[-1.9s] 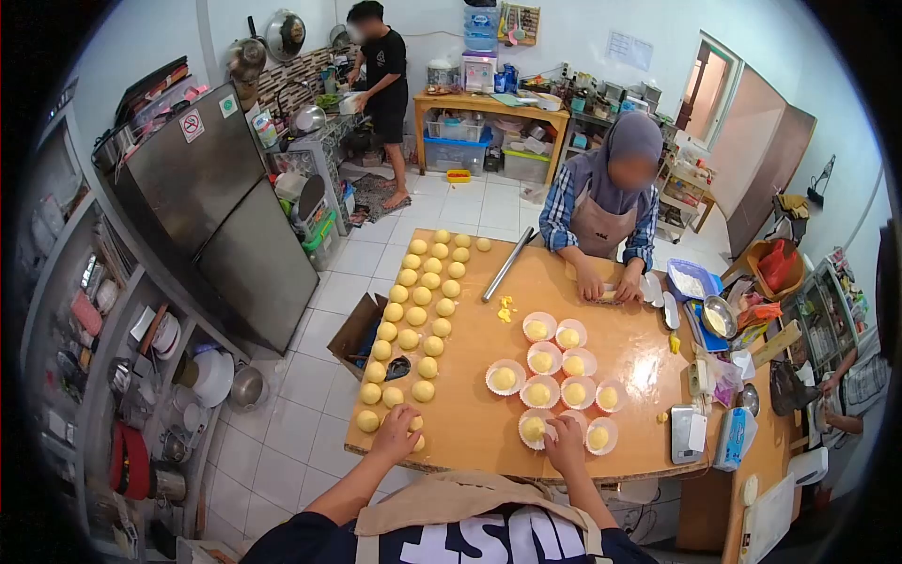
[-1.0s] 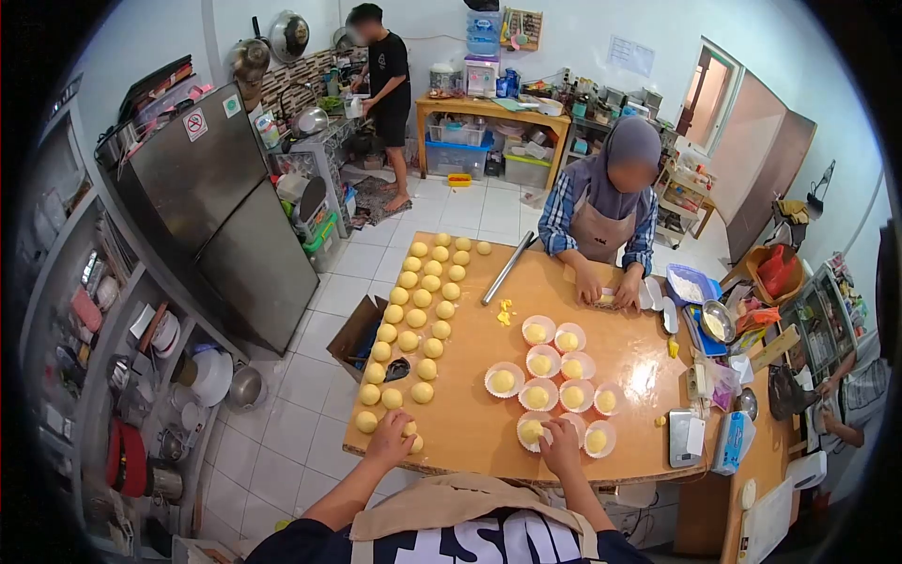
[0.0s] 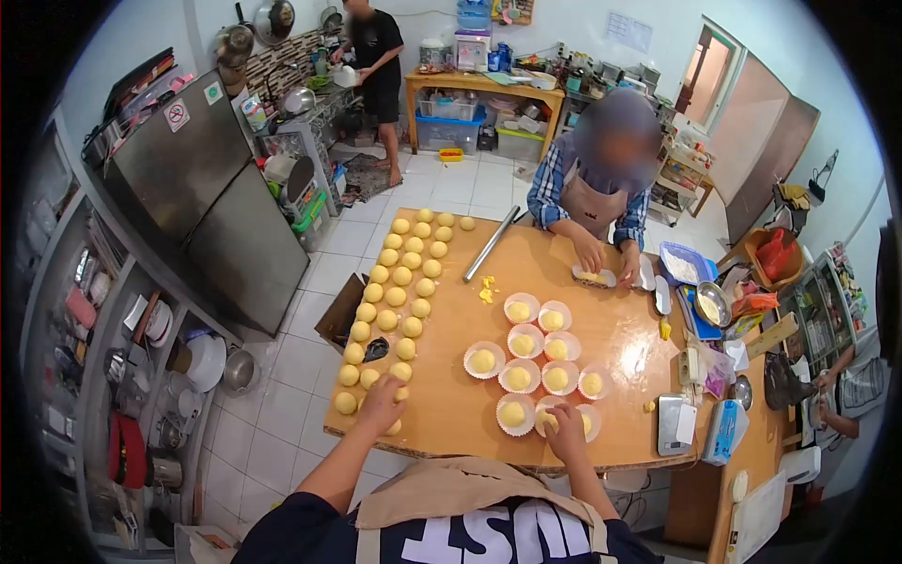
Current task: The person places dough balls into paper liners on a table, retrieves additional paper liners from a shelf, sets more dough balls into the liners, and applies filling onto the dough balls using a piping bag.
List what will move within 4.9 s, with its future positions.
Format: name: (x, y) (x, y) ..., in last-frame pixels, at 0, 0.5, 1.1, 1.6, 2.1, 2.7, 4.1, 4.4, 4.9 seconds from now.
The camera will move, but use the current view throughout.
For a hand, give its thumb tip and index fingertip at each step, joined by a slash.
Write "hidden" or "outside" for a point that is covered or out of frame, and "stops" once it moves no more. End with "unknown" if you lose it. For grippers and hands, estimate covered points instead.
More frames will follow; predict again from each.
left hand: (405, 403)/(404, 385) (401, 411)/(397, 395) (424, 410)/(417, 384) (503, 426)/(497, 401) (523, 446)/(511, 419) (519, 456)/(512, 433) (522, 451)/(515, 429) (519, 453)/(510, 430) (513, 444)/(509, 432)
right hand: (545, 425)/(549, 412) (544, 425)/(548, 411) (586, 427)/(592, 416) (611, 423)/(616, 411) (601, 434)/(605, 416) (596, 443)/(597, 425) (598, 434)/(596, 430) stops

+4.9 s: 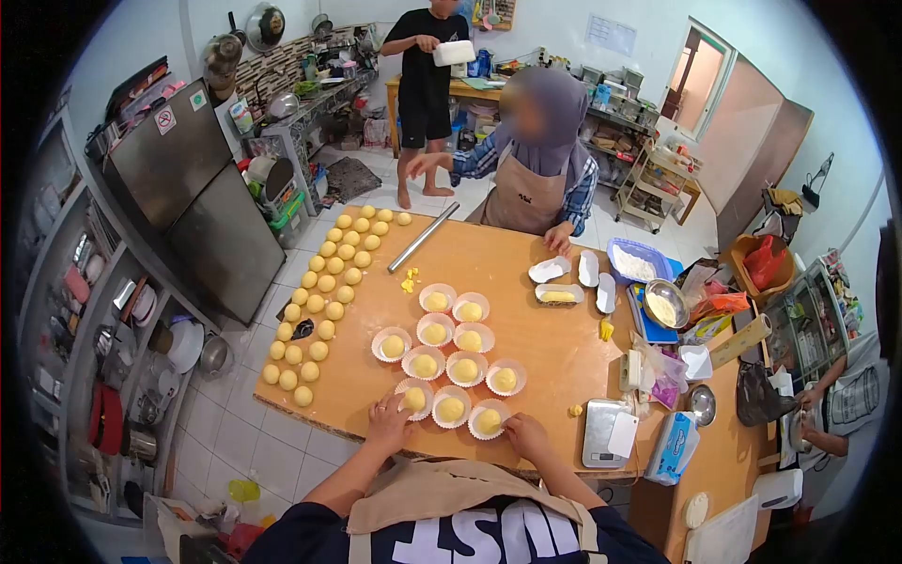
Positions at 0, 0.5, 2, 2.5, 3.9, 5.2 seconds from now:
paper liner with dough ball: (489, 420) (485, 419) (496, 410) (499, 409) (509, 403) (509, 403)
left hand: (411, 429)/(408, 416) (406, 418)/(405, 414) (400, 410)/(384, 395) (396, 409)/(381, 393) (275, 469)/(270, 458) (380, 434)/(375, 424)
right hand: (507, 430)/(505, 426) (503, 431)/(504, 426) (512, 398)/(512, 391) (514, 391)/(514, 387) (380, 436)/(381, 419) (513, 381)/(515, 378)

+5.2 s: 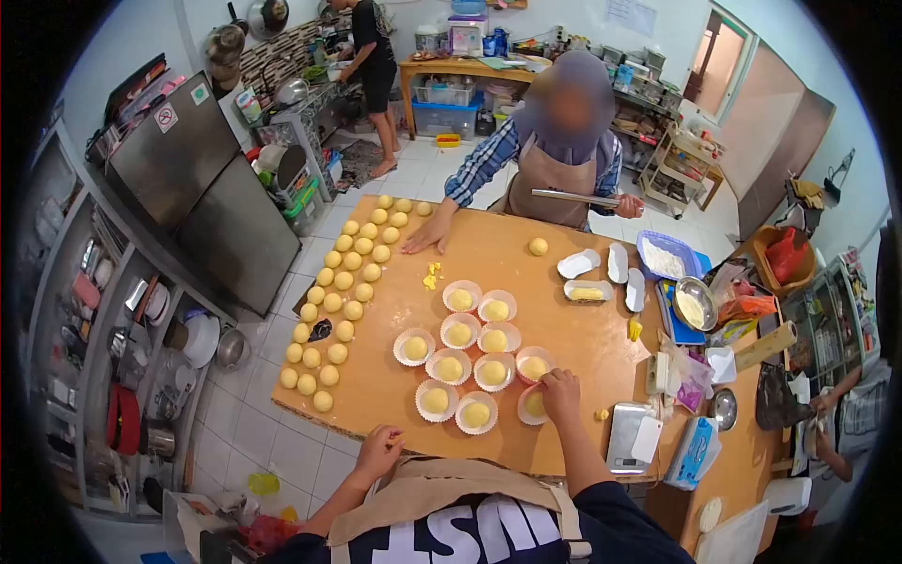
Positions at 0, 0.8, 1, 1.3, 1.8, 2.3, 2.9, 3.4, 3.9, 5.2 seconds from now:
paper liner with dough ball: (534, 367) (539, 314) stops
paper liner with dough ball: (536, 406) (542, 349) (544, 348) (541, 348) (528, 353) stops
yellow dough ball: (476, 415) (476, 415) (476, 415) (476, 415) (476, 415) (476, 415) (468, 412) (495, 405) (520, 397) (467, 414)
left hand: (403, 442)/(398, 432) (400, 455)/(394, 445) (404, 452)/(399, 441) (399, 453)/(394, 442) (399, 460)/(393, 450) (402, 456)/(397, 446) (435, 434)/(433, 413) (445, 437)/(452, 424) (446, 425)/(451, 421) (437, 432)/(451, 414)
right hand: (541, 386)/(543, 383) (538, 364)/(538, 351) (531, 375)/(531, 364) (527, 360)/(526, 352) (519, 369)/(523, 363) (500, 386)/(507, 382) (473, 417)/(466, 403) (467, 422)/(458, 408) (527, 400)/(527, 390) (472, 409)/(473, 404)

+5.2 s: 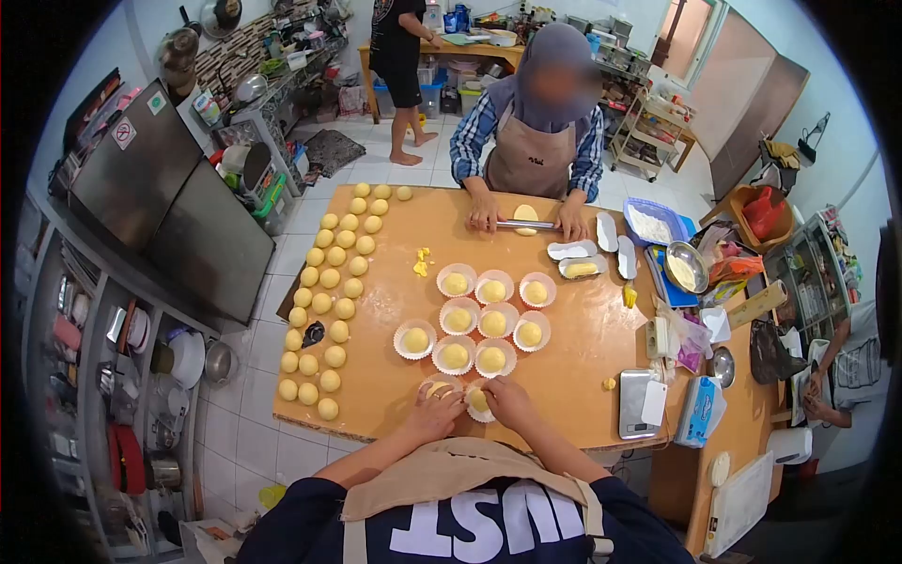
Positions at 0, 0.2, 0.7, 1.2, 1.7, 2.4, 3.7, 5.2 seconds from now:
left hand: (451, 423)/(464, 404) (452, 422)/(463, 403) (419, 421)/(424, 406) (354, 418)/(351, 398) (338, 427)/(335, 408) stops
right hand: (485, 396)/(485, 390) (475, 395)/(478, 393) (480, 404)/(484, 400) (475, 400)/(485, 400) (485, 390)/(493, 390) (521, 413)/(530, 411) stops

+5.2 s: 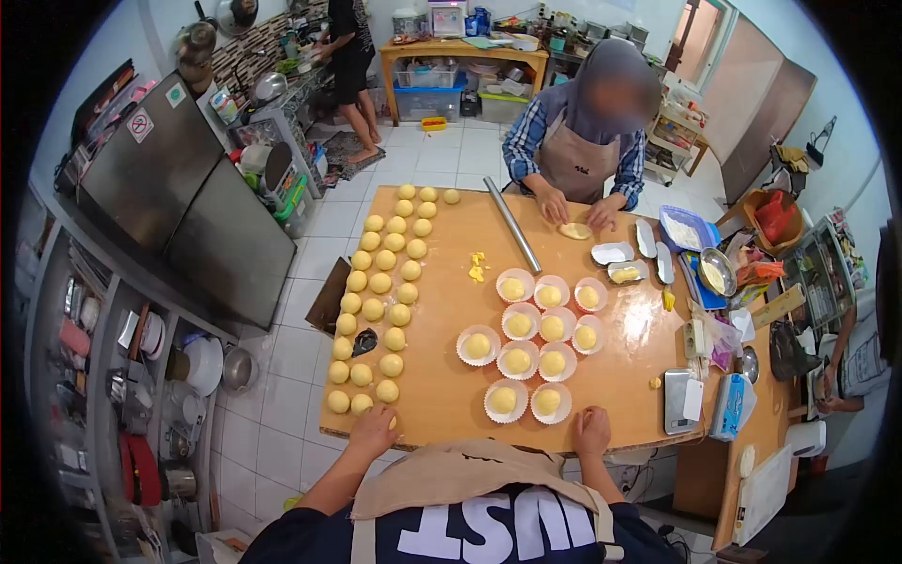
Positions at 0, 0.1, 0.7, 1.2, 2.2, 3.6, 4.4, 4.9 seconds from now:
left hand: (398, 435)/(394, 417) (398, 436)/(392, 415) (394, 436)/(386, 413) (401, 442)/(393, 424) (500, 430)/(488, 408) (492, 432)/(481, 414) (492, 422)/(481, 406) (499, 440)/(492, 412)
right hand: (581, 415)/(589, 411) (580, 415)/(589, 411) (581, 414)/(590, 410) (566, 399)/(571, 395) (616, 414)/(621, 405) (618, 410)/(623, 402) (617, 410)/(622, 403) (597, 399)/(603, 385)

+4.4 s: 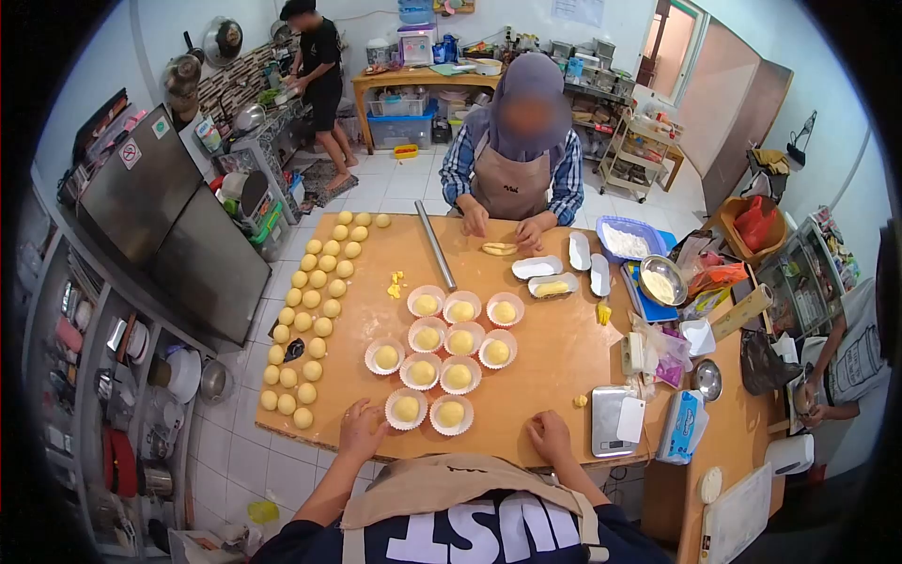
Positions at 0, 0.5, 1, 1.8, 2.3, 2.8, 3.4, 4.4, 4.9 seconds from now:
paper liner with dough ball: (406, 409) (406, 409) (406, 408) (406, 408) (407, 409) (407, 408) (405, 410) (390, 413) (366, 333)
white paper liner: (451, 415) (451, 415) (451, 414) (452, 415) (450, 414) (451, 414) (483, 414) (536, 372) (545, 331)
yellow dough ball: (450, 415) (450, 415) (451, 414) (451, 415) (450, 414) (450, 414) (481, 414) (533, 369) (545, 329)
left hand: (387, 427)/(378, 410) (400, 446)/(393, 419) (393, 416)/(379, 407) (394, 418)/(384, 408) (389, 415)/(386, 424) (389, 415)/(387, 423) (384, 417)/(382, 422) (366, 413)/(368, 411) (345, 340)/(348, 341)
right hand: (530, 427)/(537, 420) (504, 414)/(512, 400) (466, 413)/(474, 410) (471, 416)/(475, 412) (466, 416)/(474, 422) (466, 416)/(475, 423) (505, 411)/(506, 417) (551, 375)/(550, 369) (559, 341)/(560, 341)

